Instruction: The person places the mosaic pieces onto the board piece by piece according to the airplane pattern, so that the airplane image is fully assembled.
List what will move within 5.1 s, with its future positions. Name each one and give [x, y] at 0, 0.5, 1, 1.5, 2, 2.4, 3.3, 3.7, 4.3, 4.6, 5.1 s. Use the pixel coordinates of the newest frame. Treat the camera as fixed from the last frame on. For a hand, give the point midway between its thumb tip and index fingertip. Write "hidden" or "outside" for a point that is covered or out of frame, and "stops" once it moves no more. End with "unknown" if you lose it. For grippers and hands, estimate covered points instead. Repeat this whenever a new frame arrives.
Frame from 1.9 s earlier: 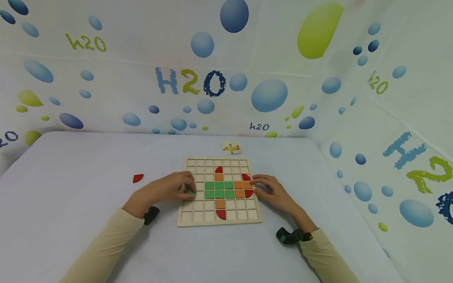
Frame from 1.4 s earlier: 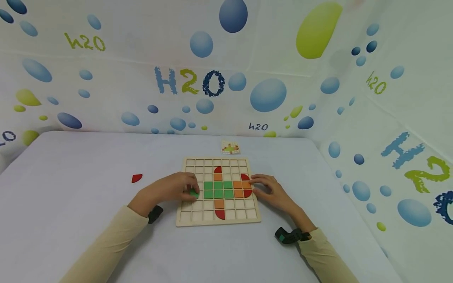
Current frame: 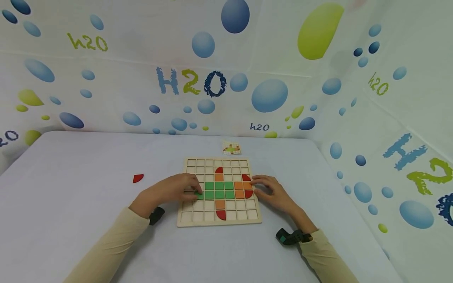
red quarter-circle mosaic tile: hidden hidden [139, 203] [139, 203] [139, 203] [141, 201] [150, 195] [164, 191] [180, 189] [187, 187] [195, 185]
left hand: [193, 197] [180, 193] [168, 193] [157, 193] [151, 196] [142, 202] [149, 199] [162, 195] [178, 191] [185, 190] [194, 188]

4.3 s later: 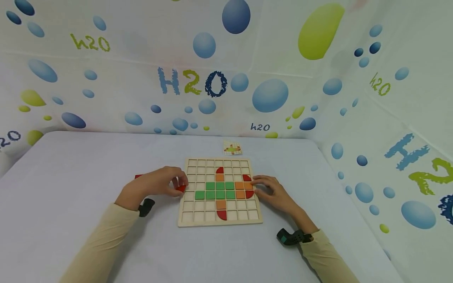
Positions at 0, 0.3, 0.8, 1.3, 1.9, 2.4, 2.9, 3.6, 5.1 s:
red quarter-circle mosaic tile: [181, 189] [188, 187] [196, 185] [200, 186] stops
left hand: [178, 191] [186, 190] [195, 188] [195, 188] [195, 188] [185, 186] [171, 183] [159, 182] [139, 180]

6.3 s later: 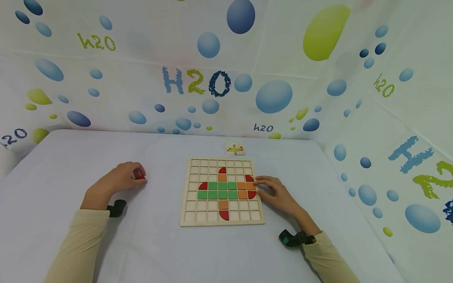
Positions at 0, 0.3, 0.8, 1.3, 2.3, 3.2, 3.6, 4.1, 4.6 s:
red quarter-circle mosaic tile: [141, 177] [145, 179] [149, 180] [153, 181] [170, 183] [184, 192] [186, 193] [192, 194] hidden
left hand: [140, 180] [143, 182] [146, 182] [150, 183] [168, 185] [180, 194] [181, 195] [186, 197] unknown

